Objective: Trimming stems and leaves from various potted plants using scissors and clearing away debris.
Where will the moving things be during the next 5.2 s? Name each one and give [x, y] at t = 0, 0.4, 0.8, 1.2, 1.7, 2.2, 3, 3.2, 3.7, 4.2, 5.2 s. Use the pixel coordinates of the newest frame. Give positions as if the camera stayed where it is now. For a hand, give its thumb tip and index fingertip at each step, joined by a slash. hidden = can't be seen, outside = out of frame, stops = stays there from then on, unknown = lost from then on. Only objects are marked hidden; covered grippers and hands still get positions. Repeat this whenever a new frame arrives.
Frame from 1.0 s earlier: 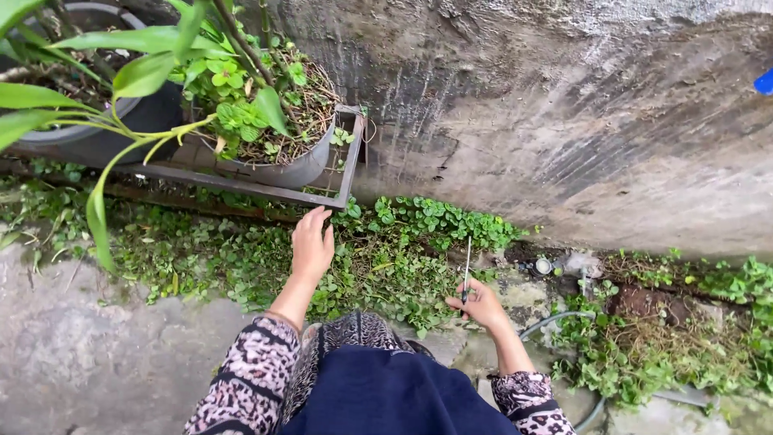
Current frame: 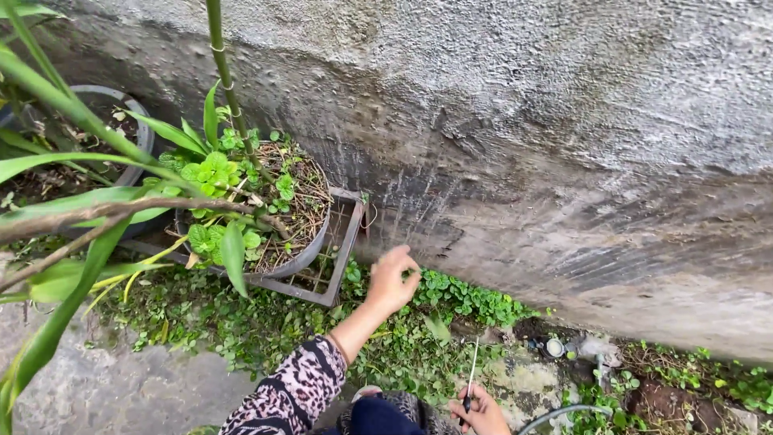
scissors: [469, 389] [456, 379] [459, 387] [442, 387] [439, 411] [462, 423] [430, 410] [370, 411] outside outside [368, 199]
thin dry stem: [372, 215] [372, 219] [380, 234] hidden hidden hidden hidden hidden hidden hidden hidden
left hand: [417, 274]/[420, 271] [364, 207]/[356, 198] [407, 258]/[399, 265] [367, 229]/[351, 227] [350, 214]/[339, 214] [407, 352]/[411, 323] outside/[202, 430] outside outside/[224, 408] outside [204, 256]/[189, 246]
right hand: [451, 406]/[457, 400] [439, 398]/[445, 392] [441, 404]/[448, 400] [427, 406]/[434, 399] [419, 432]/[431, 427] outside outside/[419, 428] outside/[366, 428] outside outside [332, 205]/[353, 207]

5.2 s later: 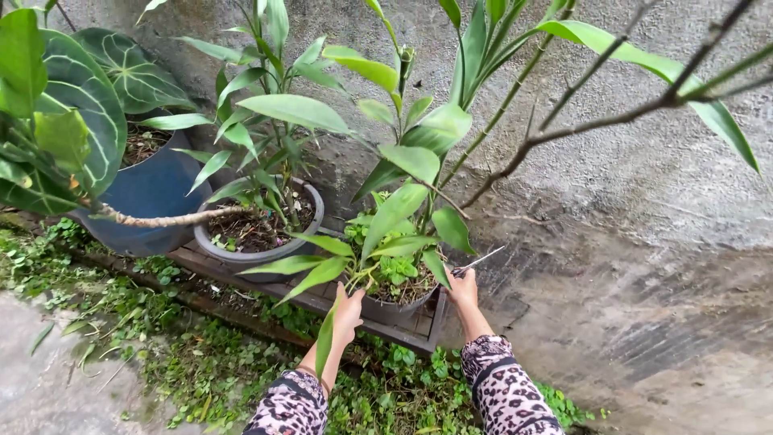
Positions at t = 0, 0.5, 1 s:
scissors: [471, 265] [455, 271] [438, 279]
gray pot with bamboo and leafy plants: [396, 275] [396, 271] [380, 269]
left hand: [364, 290]/[340, 286] [364, 282]/[353, 274] [340, 261]/[334, 252]
right hand: [443, 267]/[456, 272] [441, 273]/[453, 275] [419, 284]/[434, 283]

